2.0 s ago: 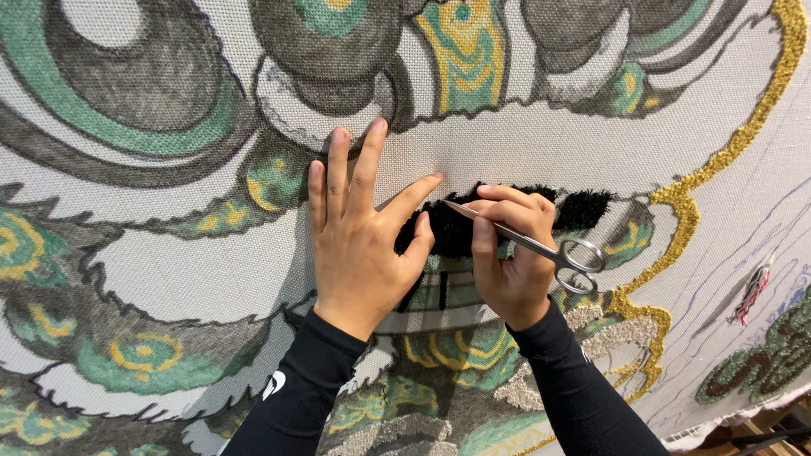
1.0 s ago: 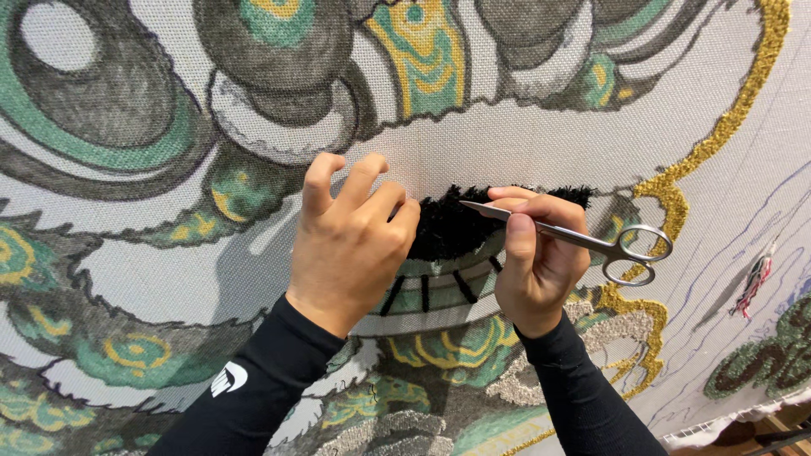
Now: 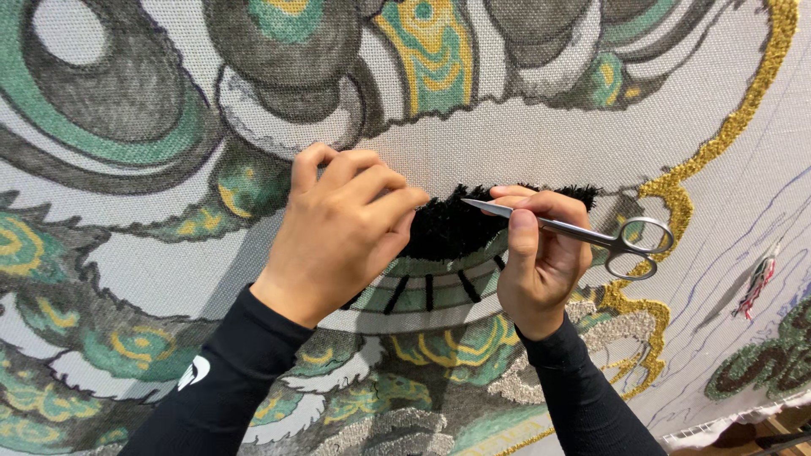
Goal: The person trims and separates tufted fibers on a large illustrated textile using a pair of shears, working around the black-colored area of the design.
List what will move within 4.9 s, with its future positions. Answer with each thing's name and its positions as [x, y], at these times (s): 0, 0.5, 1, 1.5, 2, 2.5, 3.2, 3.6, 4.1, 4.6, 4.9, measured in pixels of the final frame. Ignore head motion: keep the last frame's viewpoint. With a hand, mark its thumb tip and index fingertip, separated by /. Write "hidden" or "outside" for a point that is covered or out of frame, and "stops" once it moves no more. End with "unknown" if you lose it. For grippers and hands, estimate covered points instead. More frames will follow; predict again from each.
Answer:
small silver scissors: [569, 229] [566, 230] [560, 230] [543, 233] [537, 236] [519, 237] [547, 260] [554, 275] [551, 275] [544, 280] [550, 289]
left hand: [407, 222]/[417, 200] [414, 208]/[411, 200] [417, 229]/[409, 212] [420, 222]/[416, 204] [417, 212]/[414, 204] [411, 196]/[405, 188] [422, 269]/[409, 254] [418, 323]/[398, 291] [403, 340]/[394, 334] [415, 301]/[408, 285] [457, 266]/[442, 222]
right hand: [522, 212]/[525, 199] [520, 212]/[524, 201] [514, 214]/[518, 203] [499, 220]/[499, 207] [493, 222]/[493, 210] [475, 224]/[475, 214] [513, 245]/[509, 232] [525, 262]/[519, 257] [526, 262]/[517, 258] [511, 273]/[512, 263] [525, 278]/[524, 265]

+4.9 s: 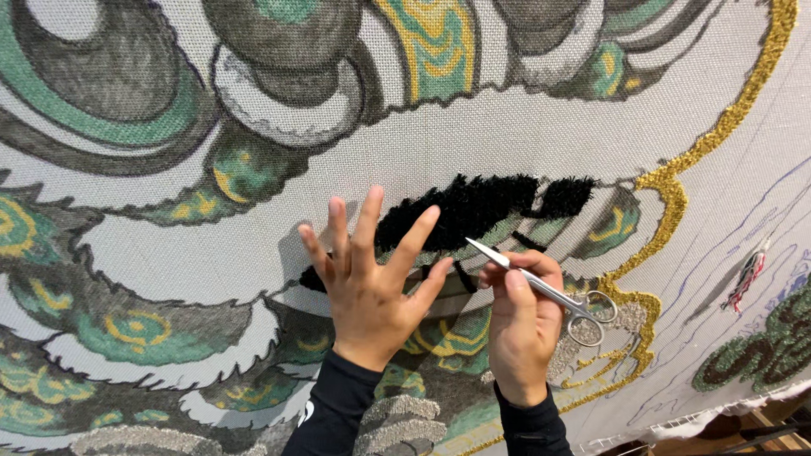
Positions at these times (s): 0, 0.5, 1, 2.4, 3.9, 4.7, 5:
small silver scissors: [542, 285] [539, 288] [513, 281] [480, 267] [475, 275] [478, 274] [469, 275]
left hand: [449, 259]/[434, 214] [448, 252]/[429, 189] [429, 255]/[427, 215] [419, 254]/[408, 216] stops
right hand: [518, 273]/[518, 259] [500, 269]/[518, 256] [482, 270]/[481, 255] [444, 252]/[442, 246] [444, 252]/[445, 250] [447, 253]/[450, 252] [435, 248]/[435, 245]

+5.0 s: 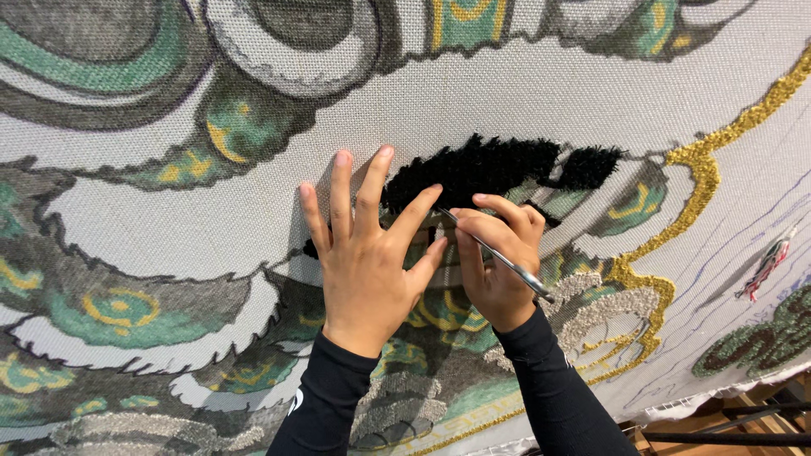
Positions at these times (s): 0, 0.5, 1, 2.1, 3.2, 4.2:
small silver scissors: [502, 258] [522, 257] [504, 249] [519, 264] [515, 258] [495, 256]
left hand: [442, 237]/[435, 188] [444, 241]/[436, 192] [448, 252]/[437, 194] [456, 290]/[429, 226] [452, 287]/[436, 229] [449, 288]/[436, 225]
right hand: [461, 225]/[464, 222] [479, 228]/[482, 228] [466, 222]/[467, 218] [478, 239]/[475, 231] [475, 239]/[479, 232] [456, 229]/[456, 224]

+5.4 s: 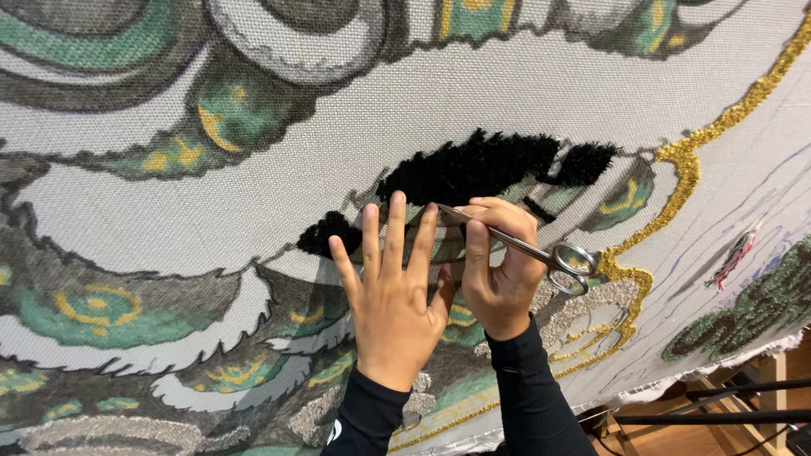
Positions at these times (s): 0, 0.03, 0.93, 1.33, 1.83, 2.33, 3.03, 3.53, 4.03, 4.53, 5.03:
small silver scissors: [517, 242] [517, 242] [516, 242] [491, 230] [497, 232] [504, 235] [507, 237] [513, 240] [490, 232] [493, 237] [497, 238]
left hand: [451, 270]/[432, 208] [451, 270]/[433, 208] [450, 275]/[436, 211] [444, 280]/[432, 209] [445, 280]/[431, 211] [444, 286]/[431, 212] [439, 290]/[428, 214] [439, 275]/[431, 209] [438, 285]/[429, 213] [447, 285]/[431, 212] [440, 291]/[432, 212]
right hand: [471, 220]/[473, 212] [471, 220]/[475, 213] [469, 218]/[474, 212] [452, 206]/[454, 197] [457, 207]/[459, 201] [463, 208]/[466, 204] [465, 211]/[467, 208] [471, 215]/[474, 213] [452, 207]/[452, 204] [455, 211]/[456, 207] [461, 212]/[462, 210]

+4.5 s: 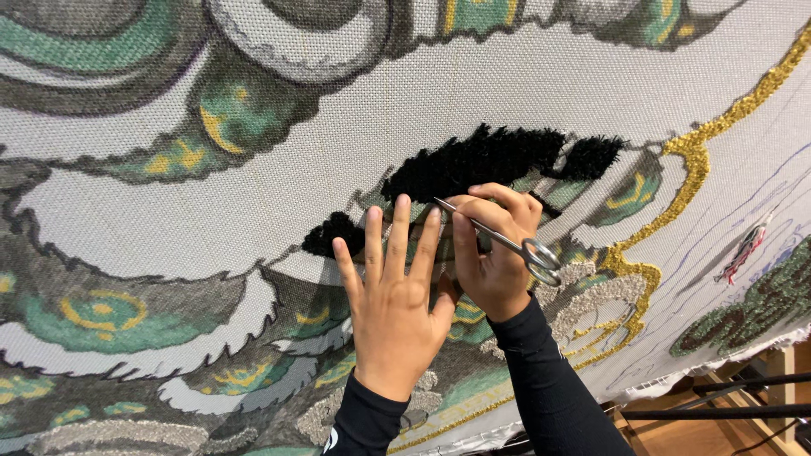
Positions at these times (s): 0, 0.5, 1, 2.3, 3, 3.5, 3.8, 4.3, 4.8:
small silver scissors: [499, 238] [504, 239] [503, 244] [506, 240] [507, 237] [514, 240] [499, 236] [517, 239] [504, 239]
left hand: [452, 286]/[435, 213] [445, 292]/[436, 213] [443, 290]/[433, 216] [434, 248]/[440, 189] [447, 228]/[442, 176] stops
right hand: [459, 211]/[460, 208] [465, 213]/[467, 211] [463, 216]/[463, 211] [465, 213]/[468, 209] [467, 212]/[469, 209] [474, 214]/[479, 211] [459, 208]/[461, 206] [473, 214]/[479, 211] [465, 213]/[464, 206]

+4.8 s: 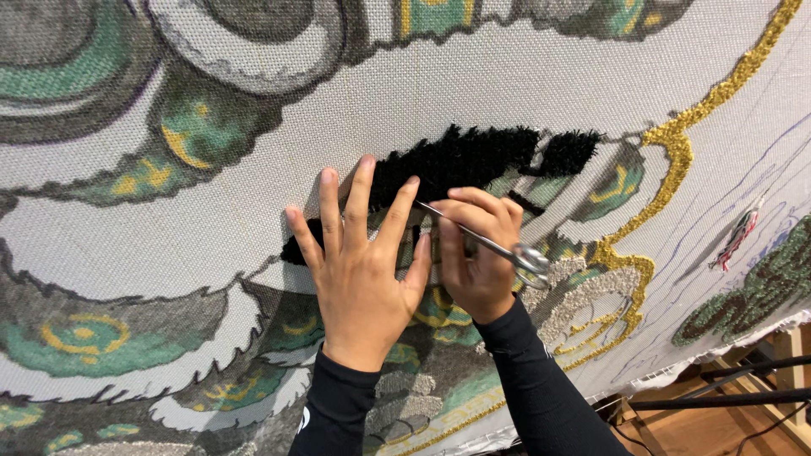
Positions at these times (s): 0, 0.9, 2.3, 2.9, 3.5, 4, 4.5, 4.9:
small silver scissors: [485, 242] [487, 247] [478, 248] [481, 259] [488, 262] [487, 260] stops
right hand: [445, 218]/[442, 210] [446, 222]/[451, 219] [441, 224]/[443, 219] [445, 229]/[450, 226] [453, 230]/[457, 227] [453, 228]/[456, 227] [455, 230]/[460, 230] [449, 228]/[452, 225]

